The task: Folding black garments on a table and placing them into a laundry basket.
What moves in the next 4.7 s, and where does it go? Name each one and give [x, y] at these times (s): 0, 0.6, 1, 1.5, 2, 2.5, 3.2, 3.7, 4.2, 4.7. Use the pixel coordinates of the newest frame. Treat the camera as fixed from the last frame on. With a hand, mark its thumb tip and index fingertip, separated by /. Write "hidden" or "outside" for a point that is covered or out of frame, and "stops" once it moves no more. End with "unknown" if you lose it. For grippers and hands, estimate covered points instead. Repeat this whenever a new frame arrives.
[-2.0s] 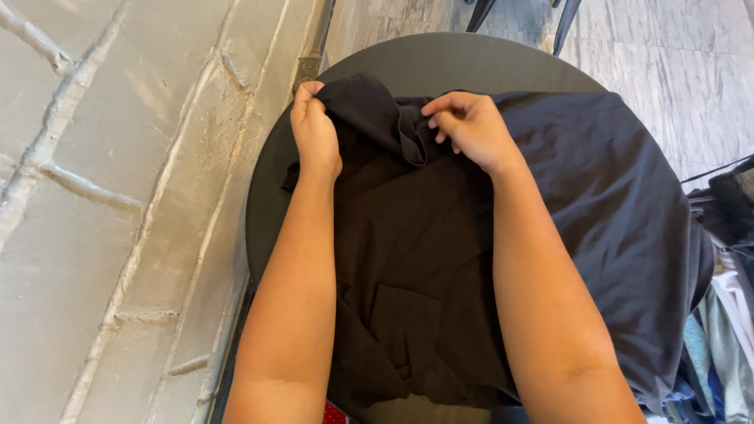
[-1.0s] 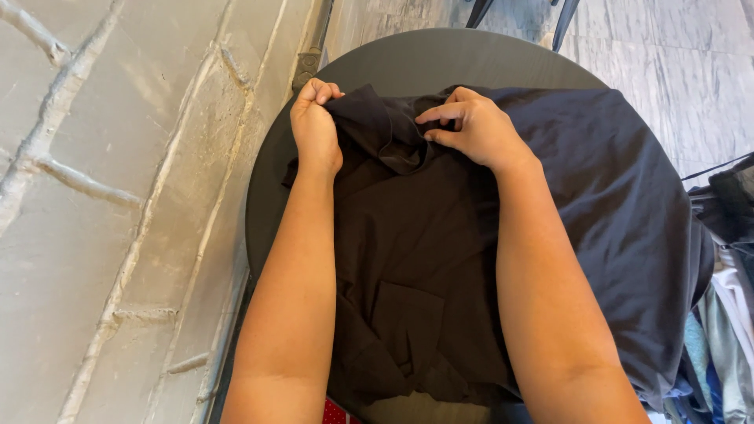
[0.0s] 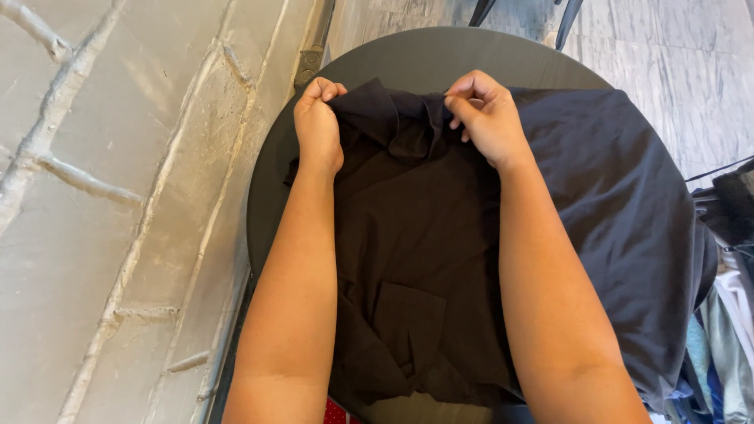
black t-shirt: [479, 243] [480, 240] [480, 242] [478, 237] [476, 239] [478, 235] [478, 244] [475, 260] [476, 278] [472, 261]
left hand: [330, 115]/[329, 107] [400, 86]/[372, 92] [378, 119]/[374, 101] [367, 65]/[347, 50] [381, 94]/[346, 52] [327, 111]/[323, 78] [315, 258]/[293, 237] [262, 287]/[262, 249] [265, 285]/[274, 257] [344, 146]/[336, 121]
right hand: [450, 99]/[452, 103] [428, 122]/[435, 99] [471, 81]/[468, 66] [459, 70]/[465, 21] [420, 120]/[424, 70] [428, 211]/[421, 167] [459, 215]/[456, 173] [406, 373]/[390, 359] [470, 266]/[470, 222] [470, 257]/[477, 211]

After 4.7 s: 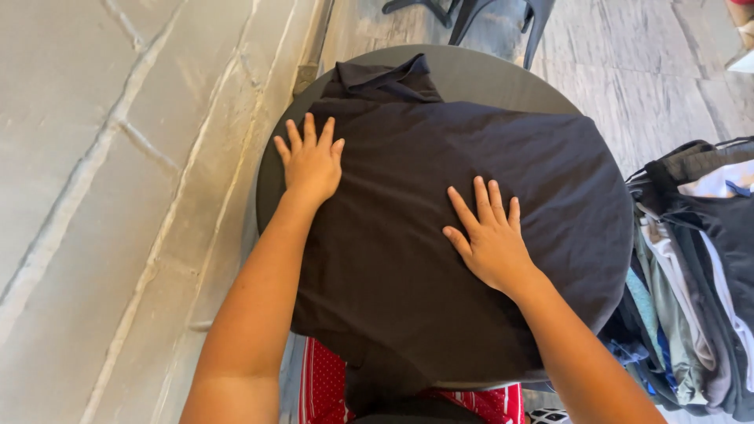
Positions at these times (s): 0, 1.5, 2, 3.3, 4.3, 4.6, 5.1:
black t-shirt: [448, 236] [425, 231] [431, 229] [443, 242] [428, 220] [431, 224] [426, 239]
left hand: [336, 142]/[328, 122] [403, 104]/[397, 76] [374, 103]/[416, 84] [368, 103]/[369, 92] [404, 108]/[402, 94] [416, 132]/[407, 107] [412, 148]/[402, 120]
right hand: [444, 229]/[450, 192] [581, 129]/[574, 106] [608, 188]/[602, 178] [657, 251]/[664, 250] [581, 137]/[582, 126] [544, 163]/[543, 140] [551, 185]/[557, 163]

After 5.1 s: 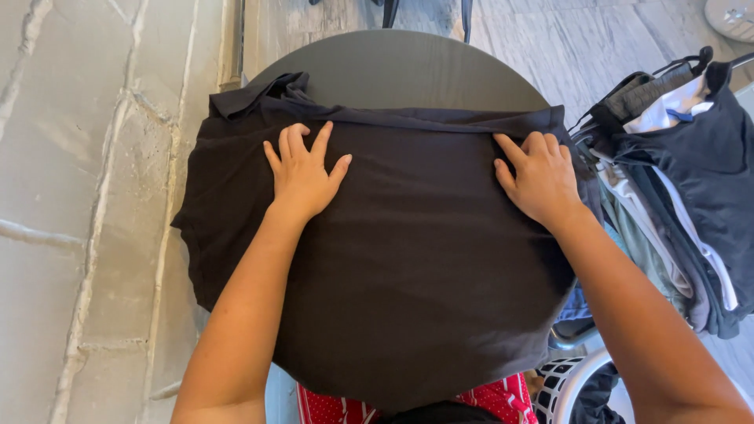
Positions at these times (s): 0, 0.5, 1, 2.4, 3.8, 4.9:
black t-shirt: [383, 247] [374, 245] [380, 243] [387, 233] [383, 235] [372, 199]
left hand: [345, 156]/[328, 128] [308, 117]/[311, 98] [322, 106]/[317, 104] [312, 84]/[307, 90] [299, 173]/[270, 144] [274, 143]/[280, 131]
right hand: [498, 162]/[500, 137] [521, 109]/[521, 83] [531, 75]/[539, 91] [541, 69]/[557, 74] [448, 178]/[456, 141] [509, 152]/[507, 132]

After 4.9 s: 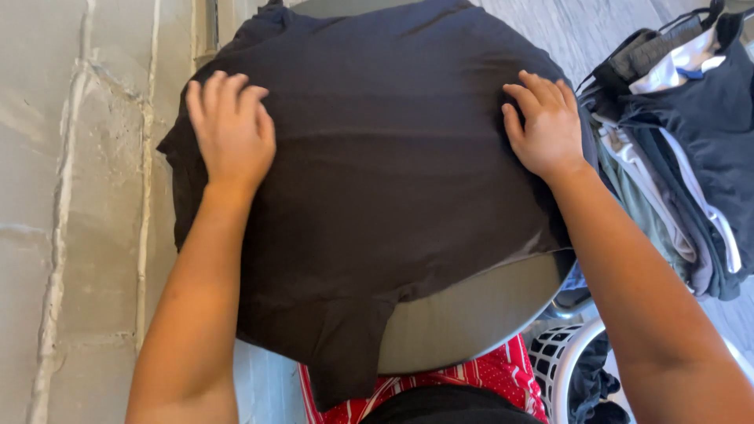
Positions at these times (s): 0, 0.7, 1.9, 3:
black t-shirt: [365, 165] [367, 172] [402, 171] [369, 183]
left hand: [256, 106]/[261, 93] [421, 340]/[407, 265] [462, 304]/[460, 303] [292, 297]/[267, 261]
right hand: [507, 108]/[505, 86] [544, 196]/[553, 161] [716, 208]/[713, 193] [481, 228]/[479, 182]

